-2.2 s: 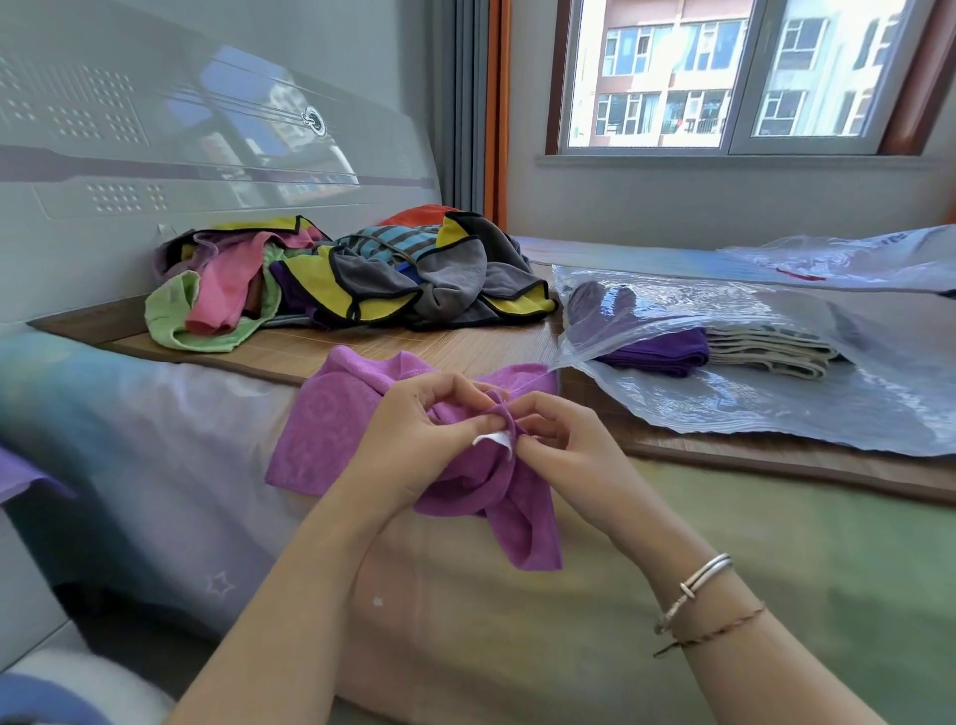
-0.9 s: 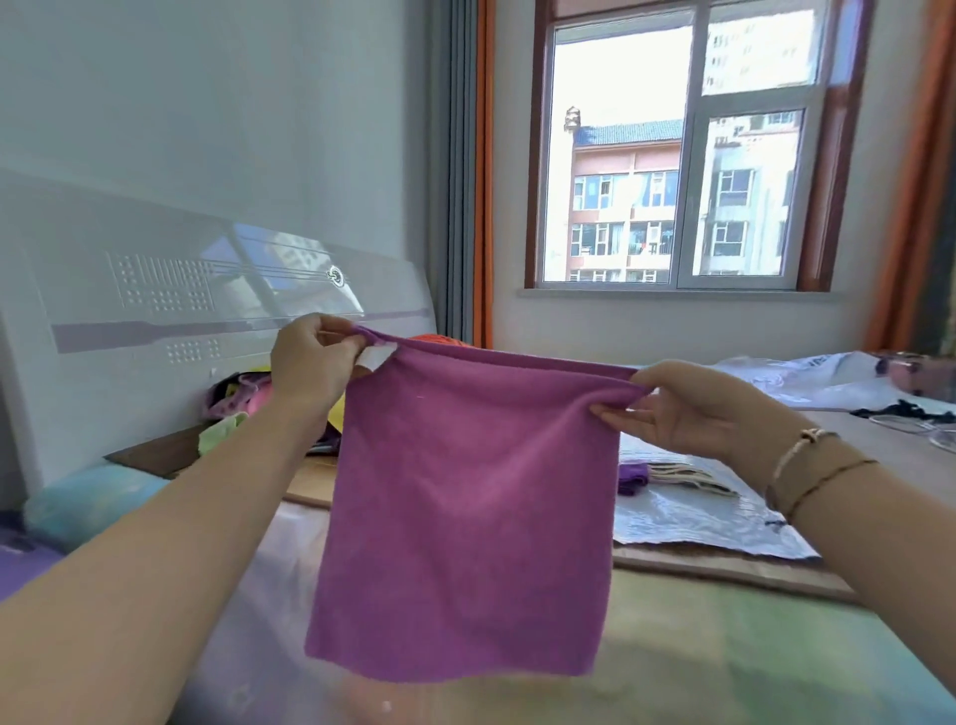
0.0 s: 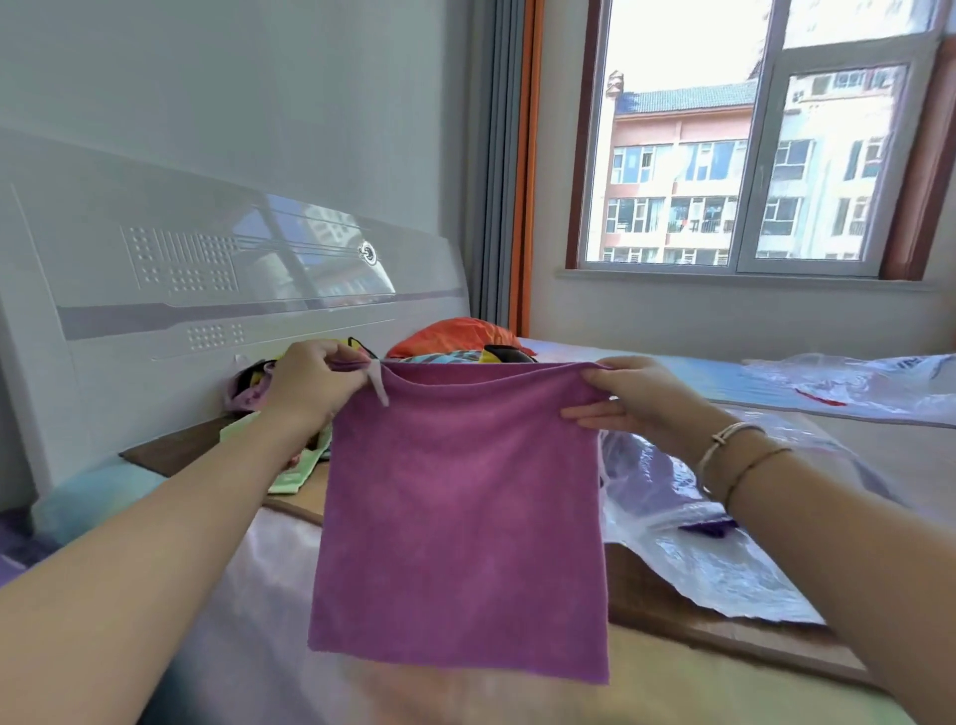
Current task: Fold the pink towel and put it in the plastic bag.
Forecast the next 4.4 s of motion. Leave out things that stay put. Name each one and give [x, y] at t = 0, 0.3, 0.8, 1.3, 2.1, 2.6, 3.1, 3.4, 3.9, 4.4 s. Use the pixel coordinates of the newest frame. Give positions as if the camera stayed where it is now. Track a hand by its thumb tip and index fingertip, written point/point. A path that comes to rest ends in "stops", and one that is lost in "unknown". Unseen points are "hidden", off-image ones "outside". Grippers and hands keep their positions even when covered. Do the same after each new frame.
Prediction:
pink towel: [463, 520] [456, 360] [457, 529] [466, 548] [508, 537] [441, 553] [443, 553] [498, 559] outside [787, 632]
clear plastic bag: [732, 516] [732, 516] [732, 516] [732, 516] [732, 516] [732, 516] [732, 516] [732, 516] [732, 516] [819, 516]
left hand: [370, 372]/[369, 361] [350, 313]/[354, 304] [367, 521]/[351, 527] [385, 486]/[379, 483] [512, 531]/[510, 508] [361, 513]/[372, 529] [419, 532]/[403, 530] [489, 514]/[482, 501] [857, 615]/[792, 581] [728, 497]/[768, 445]
right hand: [581, 375]/[574, 375] [569, 323]/[550, 328] [555, 504]/[550, 515] [557, 499]/[555, 493] [567, 458]/[606, 449] [430, 474]/[444, 445] [442, 522]/[447, 490] [517, 519]/[521, 445] [862, 667]/[863, 634] [819, 578]/[813, 561]

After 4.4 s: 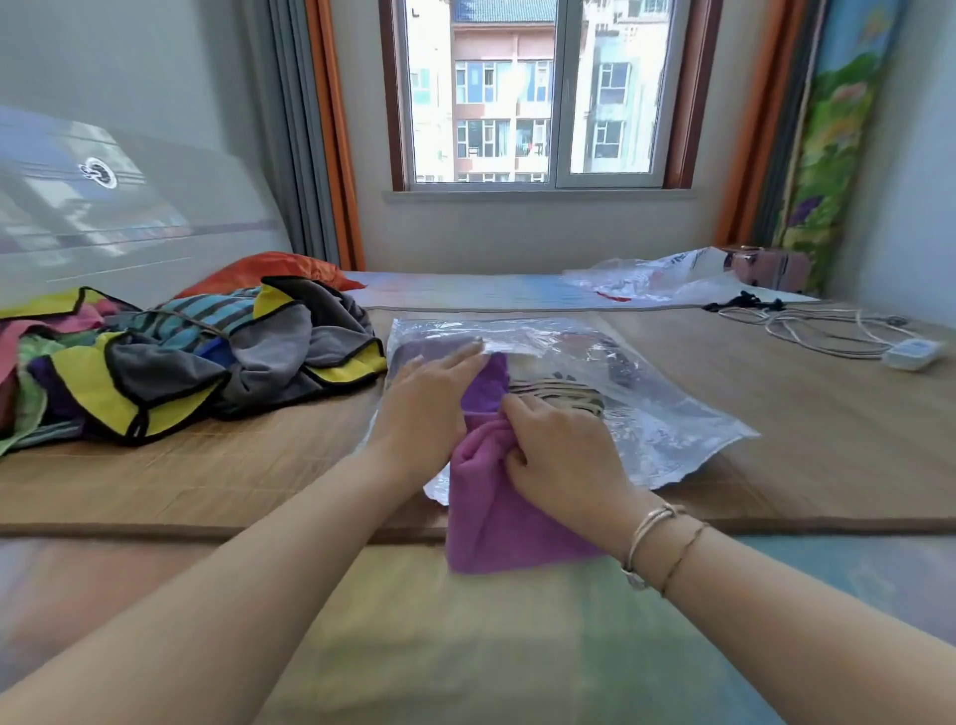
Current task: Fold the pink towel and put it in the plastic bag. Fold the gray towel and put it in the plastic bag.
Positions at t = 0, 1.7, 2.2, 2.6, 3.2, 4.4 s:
pink towel: [500, 508] [551, 388] [521, 402] stops
gray and yellow towel: [137, 389] [137, 389] [137, 389] [137, 389] [136, 385] [223, 520]
clear plastic bag: [553, 396] [566, 393] [577, 362] stops
left hand: [451, 395]/[487, 337] [437, 402]/[499, 356] [378, 479]/[416, 411] [125, 550]/[149, 470] [86, 527]/[95, 473] [261, 531]/[270, 523]
right hand: [517, 453]/[516, 439] [466, 399]/[485, 373] [448, 477]/[453, 436] [249, 505]/[248, 488] [130, 441]/[133, 439] [348, 558]/[329, 533]

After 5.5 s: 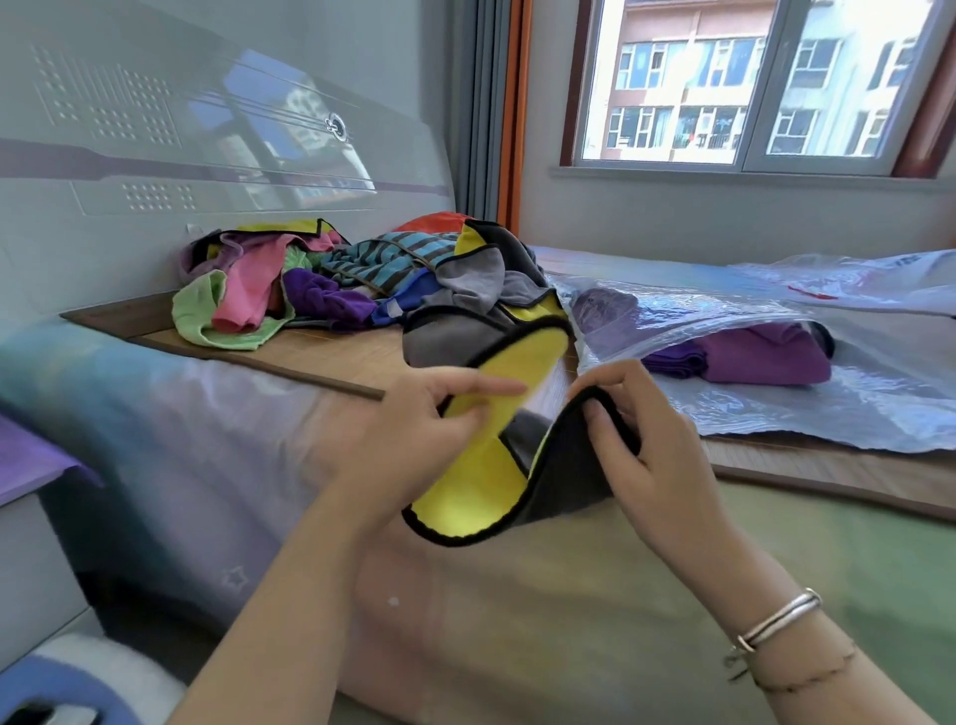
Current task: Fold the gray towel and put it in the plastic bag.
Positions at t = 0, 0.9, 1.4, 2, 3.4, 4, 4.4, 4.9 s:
gray and yellow towel: [500, 433] [602, 386] [590, 358] [475, 341] [449, 387] [443, 389] [447, 404] [459, 385]
left hand: [487, 400]/[531, 381] [607, 489]/[563, 451] [443, 159]/[398, 154] [376, 218]/[351, 211] [409, 431]/[391, 406] [362, 446]/[348, 432] [370, 520]/[413, 422] [390, 374]/[393, 364]
right hand: [588, 404]/[572, 396] [640, 312]/[640, 308] [715, 144]/[691, 128] [582, 220]/[570, 208] [486, 434]/[477, 420] [441, 499]/[468, 431] [522, 505]/[496, 466] [503, 338]/[508, 344]

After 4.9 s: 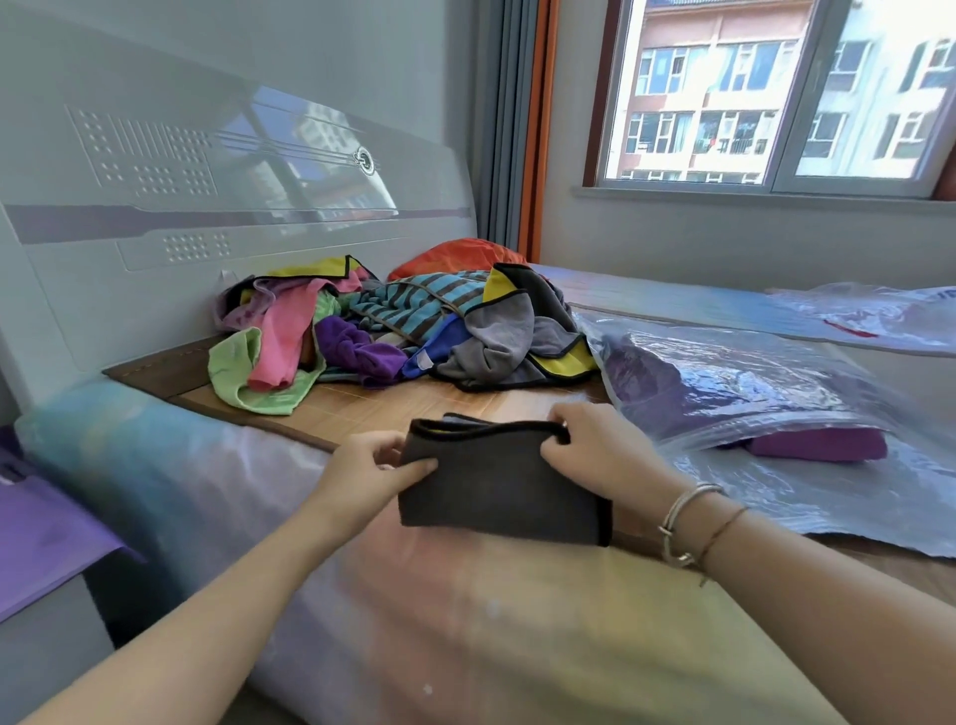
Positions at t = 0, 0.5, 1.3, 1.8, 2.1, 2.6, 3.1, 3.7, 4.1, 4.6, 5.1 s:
gray and yellow towel: [502, 481] [503, 475] [850, 539] [708, 458] [689, 440] [712, 423] [701, 419] [687, 433] stops
gray and yellow towel: [490, 342] [490, 342] [490, 342] [490, 342] [490, 342] [490, 342] [490, 342] [490, 342] [490, 342] [490, 343] [502, 446]
clear plastic bag: [777, 423] [777, 423] [777, 423] [797, 433] [795, 443] [796, 438] [793, 439] [781, 426] [763, 414] stops
left hand: [430, 465]/[433, 455] [453, 434]/[434, 435] [693, 488]/[709, 463] [675, 428]/[690, 385] [677, 445]/[688, 417] [678, 384]/[668, 379] [678, 372]/[681, 372] [641, 433]/[634, 421] [420, 449]/[428, 427] [397, 443]/[406, 426] [475, 447]/[451, 435]
right hand: [547, 431]/[551, 435] [523, 445]/[527, 424] [953, 492]/[933, 480] [725, 402]/[723, 434] [679, 398]/[666, 403] [659, 452]/[651, 410] [647, 395]/[652, 383] [674, 481]/[673, 451] [516, 460]/[511, 464] [480, 377]/[481, 372] [574, 459]/[529, 479]

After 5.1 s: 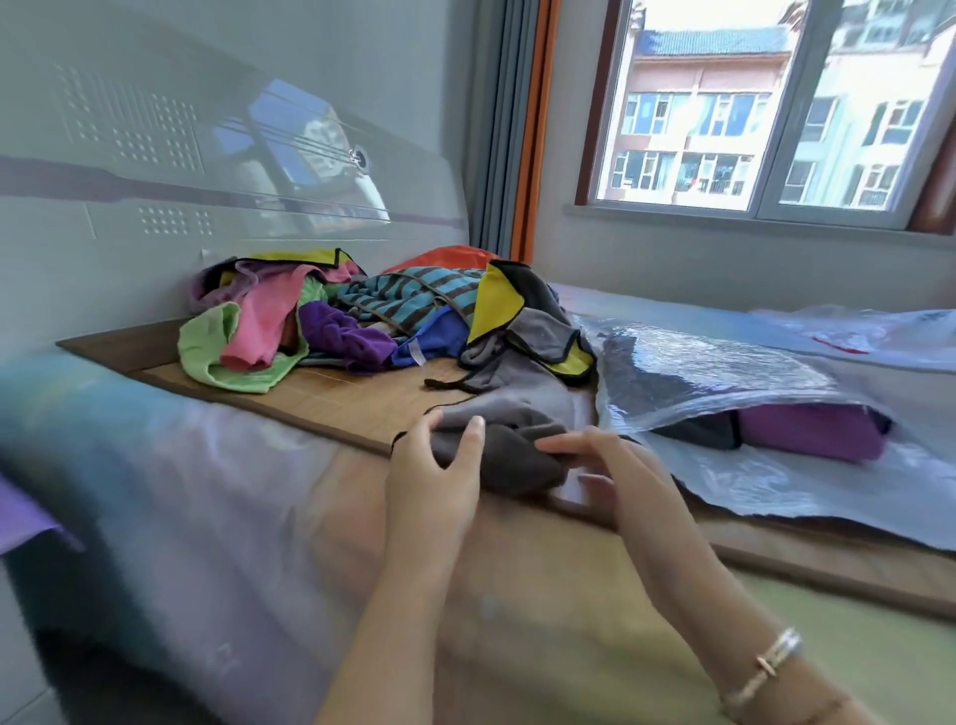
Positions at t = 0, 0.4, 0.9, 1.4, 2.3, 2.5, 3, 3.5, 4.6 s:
gray and yellow towel: [500, 426] [540, 519] [551, 573] [633, 605] [719, 674] [713, 689] [703, 687] [695, 683] [703, 666]
left hand: [474, 415]/[446, 408] [543, 478]/[460, 477] [559, 547]/[565, 532] [726, 606]/[784, 584] [782, 559]/[761, 493] [785, 606]/[730, 538] [727, 607]/[651, 563] [679, 515]/[648, 559] [745, 517]/[728, 499]
right hand: [585, 428]/[535, 448] [639, 506]/[647, 564] [644, 464]/[610, 501] [745, 507]/[741, 534] [879, 544]/[889, 585] [900, 581]/[896, 579] [865, 556]/[890, 567] [821, 505]/[846, 477] [830, 484]/[879, 508]

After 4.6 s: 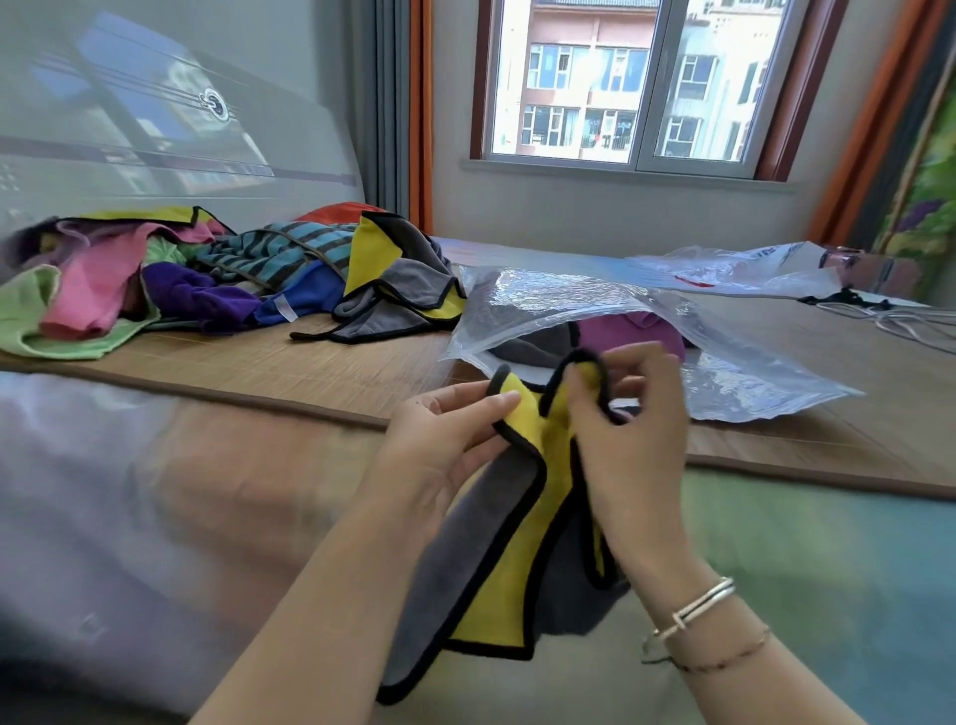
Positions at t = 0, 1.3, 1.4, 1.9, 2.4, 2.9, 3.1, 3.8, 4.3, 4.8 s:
gray and yellow towel: [508, 531] [438, 573] [413, 552] [306, 457] [242, 87] [286, 383] [290, 379] [306, 426] [604, 379] [638, 383]
left hand: [518, 402]/[508, 390] [446, 391]/[452, 393] [401, 355]/[407, 356] [232, 242]/[239, 236] [140, 83]/[122, 53] [212, 368]/[202, 364] [214, 327]/[207, 326] [266, 375]/[274, 374] [562, 326]/[570, 296] [601, 324]/[609, 245]
right hand: [574, 365]/[597, 375] [439, 426]/[484, 432] [454, 409]/[503, 440] [452, 273]/[472, 285] [383, 112]/[356, 80] [360, 353]/[361, 349] [357, 318]/[351, 302] [361, 410]/[376, 387] [662, 315]/[649, 311] [654, 344]/[644, 337]

